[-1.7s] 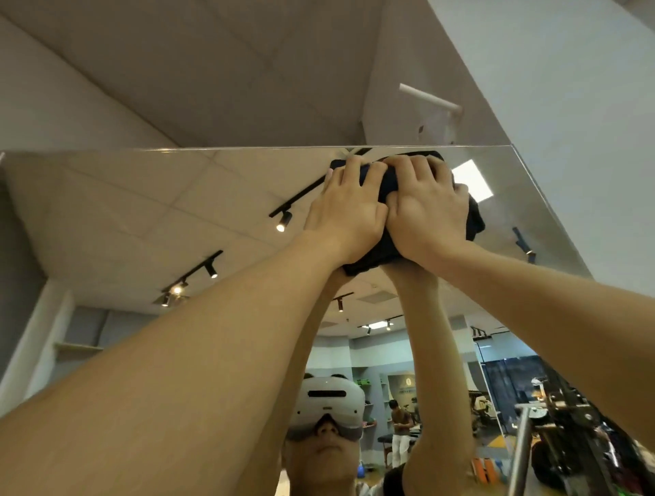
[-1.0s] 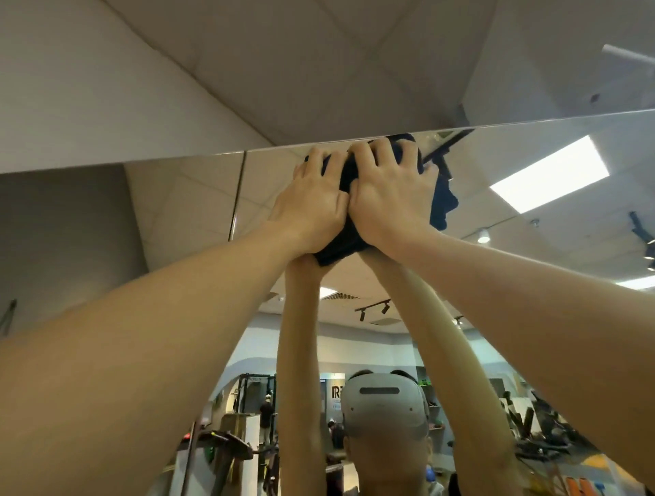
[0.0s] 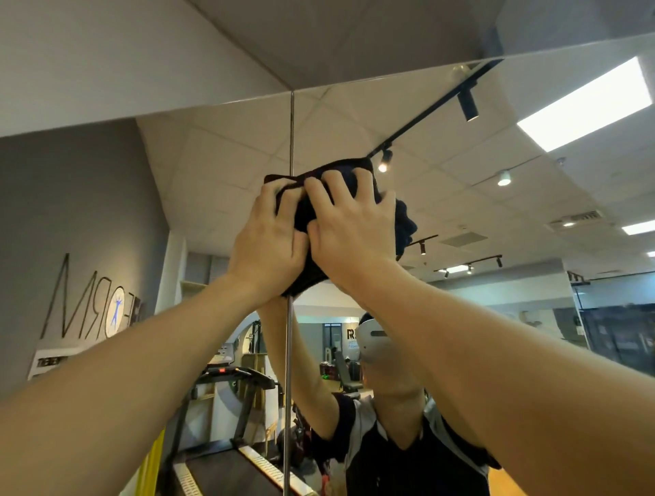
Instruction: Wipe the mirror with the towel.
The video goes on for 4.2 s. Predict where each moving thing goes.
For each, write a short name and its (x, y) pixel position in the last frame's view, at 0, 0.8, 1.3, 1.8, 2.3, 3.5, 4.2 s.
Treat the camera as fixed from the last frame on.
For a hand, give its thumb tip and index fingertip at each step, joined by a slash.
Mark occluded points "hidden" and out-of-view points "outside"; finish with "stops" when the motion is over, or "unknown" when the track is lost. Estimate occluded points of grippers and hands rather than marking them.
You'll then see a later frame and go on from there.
dark folded towel: (327, 220) (504, 248) outside outside outside (505, 200) (453, 384)
left hand: (303, 225)/(302, 191) (489, 270)/(485, 221) outside outside outside (482, 207)/(470, 175) (443, 411)/(434, 349)
right hand: (322, 218)/(324, 189) (520, 248)/(506, 209) outside outside outside (501, 201)/(500, 168) (453, 416)/(456, 360)

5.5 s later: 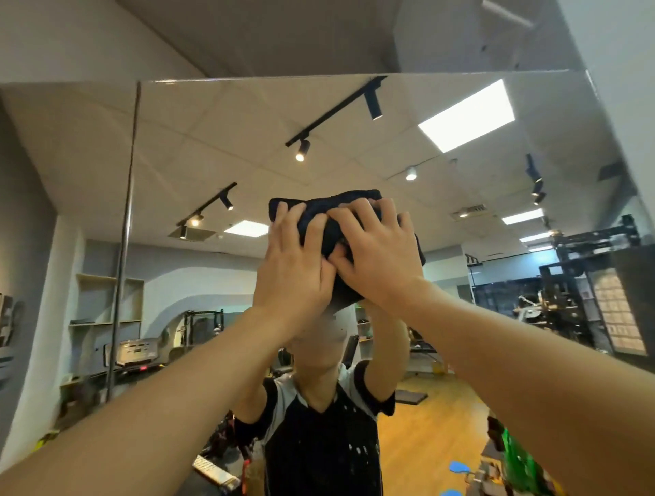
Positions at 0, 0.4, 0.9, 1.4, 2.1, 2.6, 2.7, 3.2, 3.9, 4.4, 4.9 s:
dark folded towel: (338, 245) (500, 244) (630, 244) outside (501, 349) (349, 381) (304, 391) (178, 417) outside (436, 413) (518, 281)
left hand: (334, 254)/(328, 218) (520, 249)/(500, 217) outside/(617, 228) outside/(644, 294) (487, 373)/(481, 324) (321, 402)/(321, 350) (288, 408)/(283, 356) (156, 446)/(154, 383) outside (423, 448)/(410, 380) (536, 303)/(513, 257)
right hand: (347, 242)/(346, 216) (522, 242)/(518, 215) (653, 247)/(643, 226) outside (505, 373)/(501, 326) (338, 407)/(341, 355) (299, 416)/(305, 361) (156, 453)/(183, 388) outside/(249, 495) (451, 407)/(428, 372) (552, 278)/(537, 247)

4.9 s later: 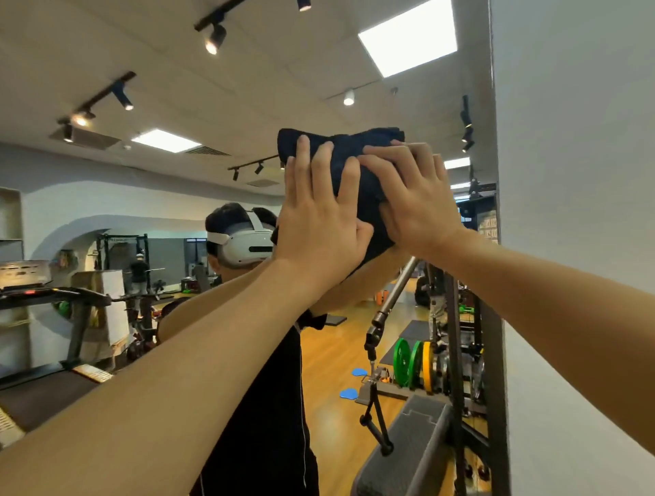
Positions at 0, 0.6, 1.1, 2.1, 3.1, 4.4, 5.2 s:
dark folded towel: (346, 192) (480, 211) (496, 317) (287, 411) outside (268, 290) (454, 252)
left hand: (355, 217)/(345, 163) (495, 236)/(488, 189) (500, 354)/(500, 302) (244, 462)/(269, 387) outside (268, 340)/(257, 265) (466, 294)/(452, 232)
right hand: (382, 192)/(369, 153) (509, 218)/(504, 187) (520, 337)/(514, 301) (285, 464)/(290, 389) outside (301, 305)/(287, 258) (463, 266)/(468, 230)

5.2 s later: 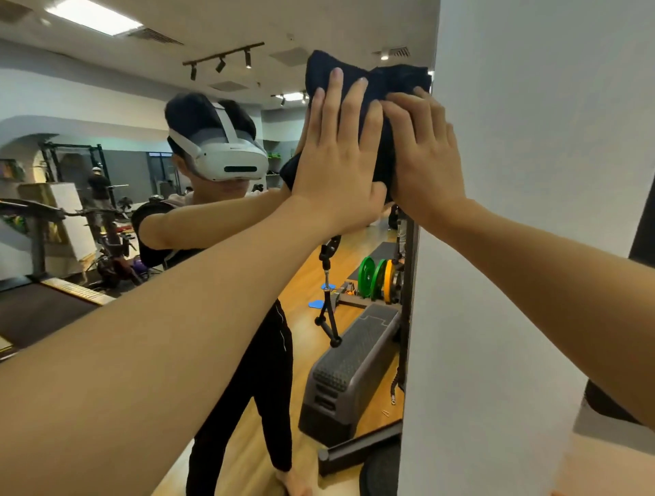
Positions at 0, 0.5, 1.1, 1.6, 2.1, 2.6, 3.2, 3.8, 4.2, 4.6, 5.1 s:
dark folded towel: (368, 128) (403, 247) (321, 353) outside outside (231, 445) (403, 373) (191, 374) outside outside outside
left hand: (372, 174)/(367, 102) (400, 293)/(404, 233) (292, 400)/(305, 341) outside outside (237, 488)/(221, 439) (401, 396)/(401, 361) (160, 410)/(169, 352) outside outside outside
right hand: (380, 148)/(389, 103) (406, 260)/(422, 233) (319, 395)/(322, 340) outside outside (240, 468)/(236, 429) (408, 382)/(420, 352) (177, 387)/(194, 349) outside outside outside

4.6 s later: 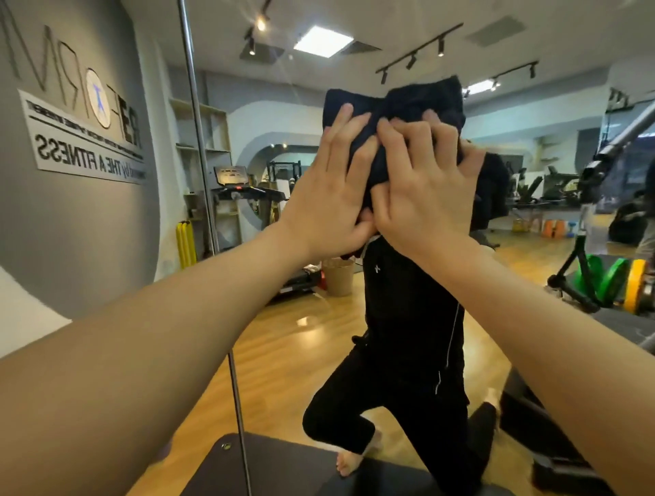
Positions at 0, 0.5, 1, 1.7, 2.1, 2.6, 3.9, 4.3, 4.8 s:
dark folded towel: (399, 159) (396, 170) (384, 169) (272, 220) (454, 255) outside (527, 338) (376, 332) (287, 355)
left hand: (372, 201)/(368, 135) (373, 215)/(364, 153) (346, 217)/(347, 151) (260, 264)/(252, 201) (476, 301)/(456, 230) outside (480, 371)/(509, 317) (357, 364)/(356, 315) (276, 380)/(269, 338)
right hand: (389, 176)/(397, 124) (384, 193)/(387, 135) (369, 195)/(370, 142) (265, 246)/(256, 190) (482, 273)/(474, 215) outside (517, 371)/(532, 310) (356, 366)/(367, 308) (268, 386)/(269, 337)

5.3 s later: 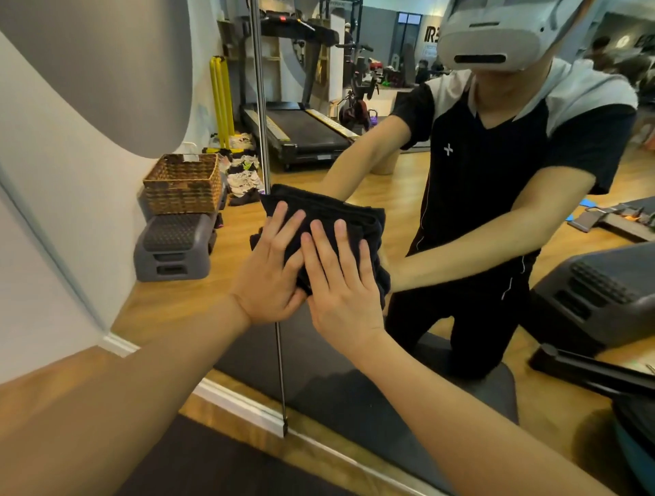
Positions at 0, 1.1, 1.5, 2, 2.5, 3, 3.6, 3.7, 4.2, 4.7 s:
dark folded towel: (322, 245) outside outside outside outside outside (511, 394) (456, 377) (316, 339) (320, 369)
left hand: (311, 271)/(315, 227) outside outside outside outside outside (466, 412)/(504, 389) (425, 397)/(454, 371) (295, 350)/(302, 324) (307, 385)/(307, 355)
right hand: (321, 268)/(317, 228) outside outside outside outside outside (487, 420)/(509, 386) (445, 408)/(459, 371) (312, 371)/(307, 328) (326, 387)/(311, 363)

